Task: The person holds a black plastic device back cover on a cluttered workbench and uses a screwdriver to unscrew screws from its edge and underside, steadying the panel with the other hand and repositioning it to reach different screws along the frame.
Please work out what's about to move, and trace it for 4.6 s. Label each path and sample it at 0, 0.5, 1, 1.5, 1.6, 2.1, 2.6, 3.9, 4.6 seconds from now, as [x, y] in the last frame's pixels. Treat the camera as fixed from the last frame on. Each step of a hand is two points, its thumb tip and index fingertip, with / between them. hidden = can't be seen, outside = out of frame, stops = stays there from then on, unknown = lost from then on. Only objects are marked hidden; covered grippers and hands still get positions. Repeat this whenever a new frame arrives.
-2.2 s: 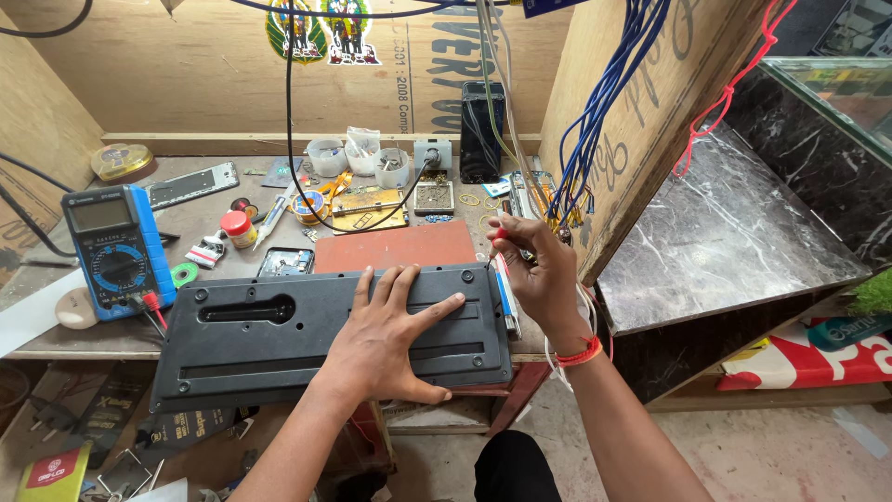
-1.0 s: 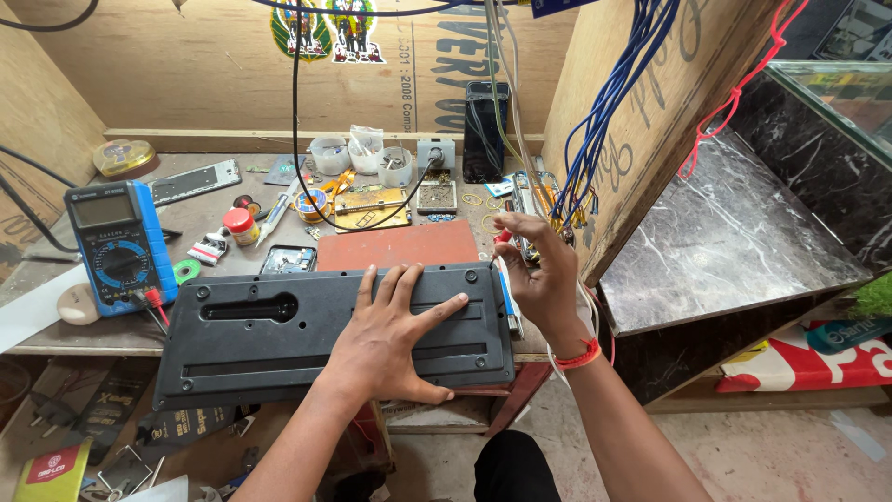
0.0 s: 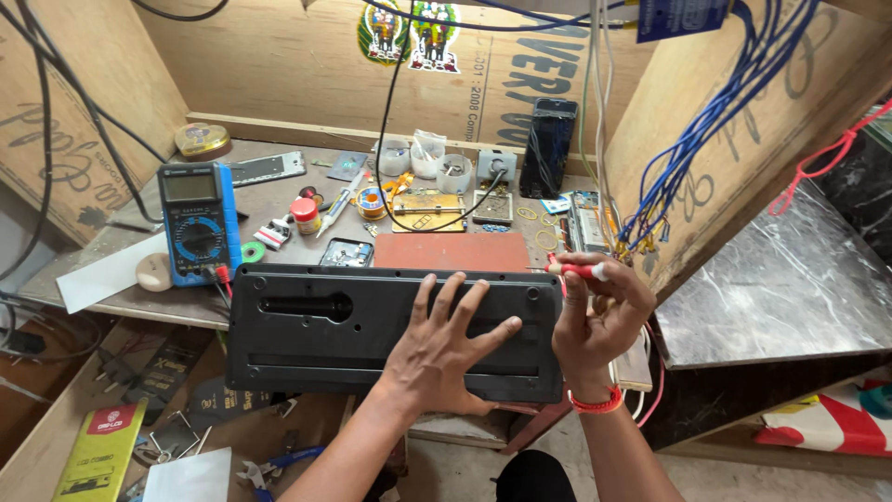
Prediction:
small red screwdriver with white cap: [574, 271] [549, 271] [541, 269] [525, 274] [521, 272] [521, 272] [510, 262] [514, 265] [520, 271]
right hand: [570, 271]/[606, 266] [541, 273]/[575, 269] [536, 272]/[565, 266] [529, 278]/[544, 272] [523, 276]/[536, 270] [518, 271]/[537, 272] [512, 269]/[521, 259] [516, 269]/[525, 262] [517, 271]/[530, 270]

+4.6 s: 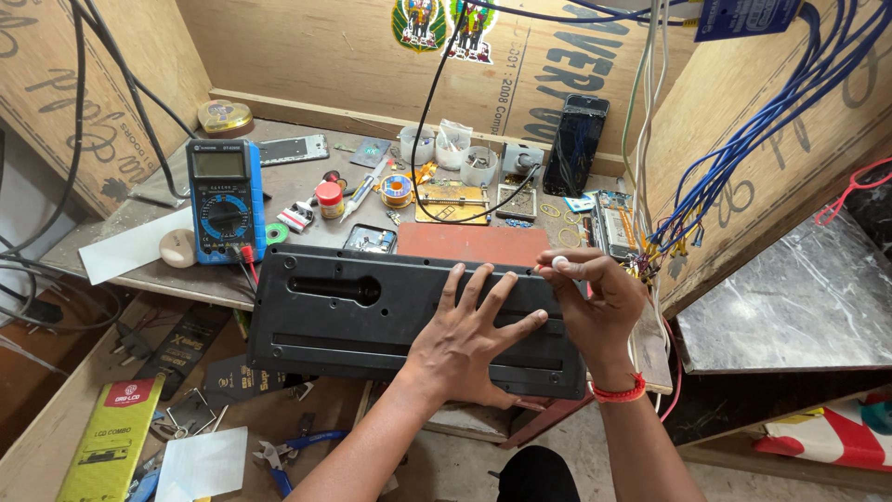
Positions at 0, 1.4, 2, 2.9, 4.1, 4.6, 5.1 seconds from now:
small red screwdriver with white cap: [549, 268] [553, 257] [545, 270] [554, 270] [562, 243] [394, 206] [358, 224]
black plastic keyboard: [418, 321] [419, 321] [418, 320] [418, 320] [422, 320] [436, 311] [451, 311]
left hand: [517, 409]/[546, 314] [519, 410]/[544, 315] [515, 406]/[545, 315] [515, 408]/[545, 316] [523, 408]/[546, 309] [543, 395]/[561, 300] [542, 366]/[561, 306]
right hand: [546, 268]/[560, 267] [549, 270]/[574, 259] [540, 275]/[555, 273] [557, 274]/[572, 273] [562, 241]/[601, 241] [398, 203]/[416, 182] [364, 225]/[370, 210]

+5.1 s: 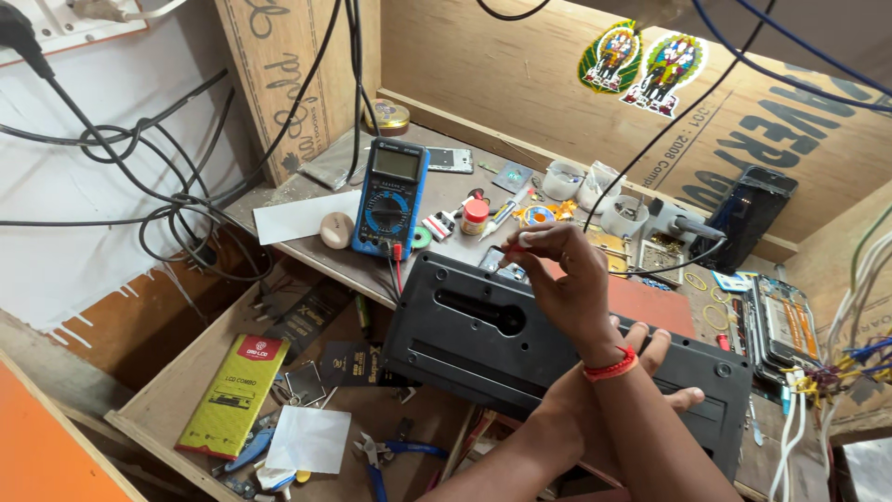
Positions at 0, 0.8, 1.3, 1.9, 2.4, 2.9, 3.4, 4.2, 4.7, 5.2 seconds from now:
small red screwdriver with white cap: [510, 251] [504, 253] [503, 254] [494, 258] [491, 262] [489, 263] [491, 263] [497, 261] stops
left hand: [660, 451]/[697, 393] [656, 468]/[695, 393] [660, 465]/[698, 391] [660, 472]/[700, 389] [661, 471]/[699, 387] [666, 457]/[700, 387] [668, 449]/[703, 387] [664, 458]/[700, 385] [662, 429]/[701, 376] [680, 445]/[722, 392]
right hand: [516, 253]/[528, 241] [511, 255]/[522, 246] [508, 256]/[518, 244] [497, 265]/[501, 250] [498, 262]/[497, 258] [496, 262]/[494, 263] [499, 262]/[495, 264] [502, 263]/[501, 257] [509, 257]/[508, 250] [508, 265]/[508, 260]

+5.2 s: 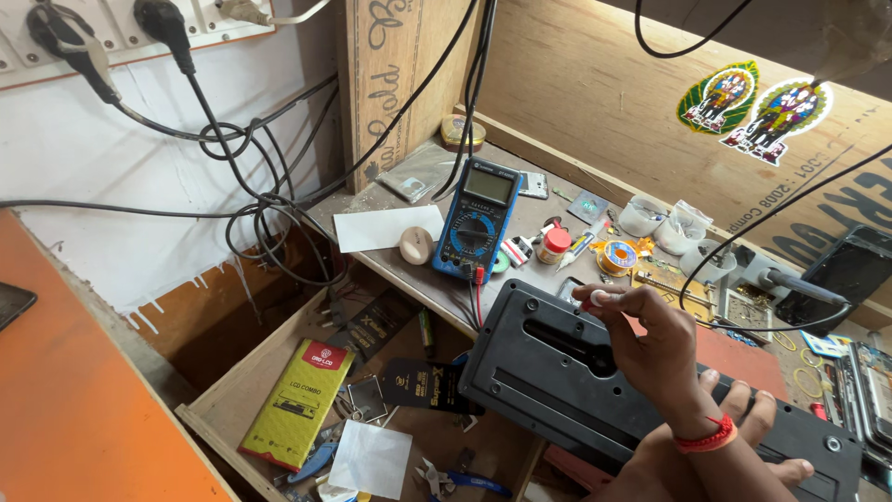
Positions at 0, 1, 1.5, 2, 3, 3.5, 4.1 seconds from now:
small red screwdriver with white cap: [591, 300] [598, 289] [578, 296] [581, 295] [564, 309] [564, 294] outside
black plastic keyboard: [655, 406] [654, 410] [640, 406] [633, 410] [621, 411] [618, 409] [611, 409]
left hand: outside/[829, 474] outside/[815, 469] outside/[808, 470] outside/[804, 471] outside/[789, 464] [736, 488]/[786, 462] outside/[778, 464]
right hand: [597, 304]/[599, 299] [595, 291]/[615, 287] [585, 297]/[585, 292] [571, 297]/[591, 292] [565, 307]/[571, 310] [551, 292]/[577, 300] outside

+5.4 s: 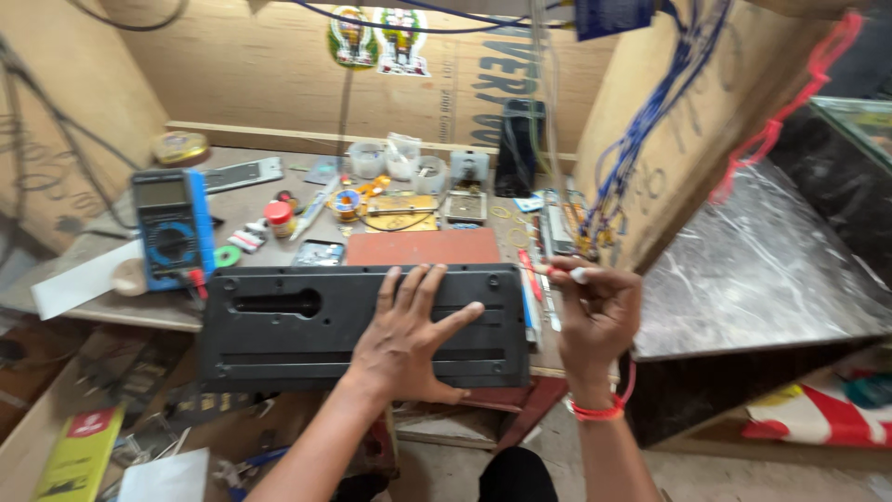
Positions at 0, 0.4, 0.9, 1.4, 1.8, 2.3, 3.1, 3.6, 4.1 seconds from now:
small red screwdriver with white cap: [557, 272] [562, 270] [551, 273] [552, 272] [552, 268] [544, 265] [539, 265] [525, 263] [516, 276]
right hand: [562, 273]/[589, 275] [571, 267]/[605, 266] [555, 273]/[585, 275] [558, 271]/[590, 272] [555, 265]/[585, 265] [542, 263]/[568, 262] [536, 266]/[560, 265] [526, 264]/[535, 260] [518, 275]/[518, 276]

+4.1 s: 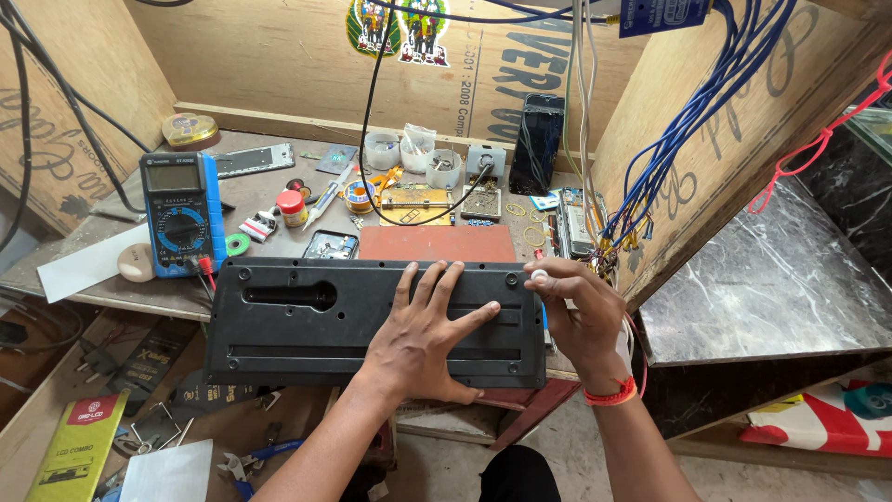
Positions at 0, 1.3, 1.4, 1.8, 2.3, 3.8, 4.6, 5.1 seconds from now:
small red screwdriver with white cap: [535, 278] [535, 264] [534, 262] [546, 260] [544, 265] [560, 255] [547, 268] [552, 263]
right hand: [537, 277]/[538, 278] [535, 264]/[542, 267] [528, 266]/[541, 266] [557, 262]/[559, 255] [548, 266]/[554, 267] [550, 251]/[580, 266] [555, 269]/[558, 270] [548, 266]/[572, 276]

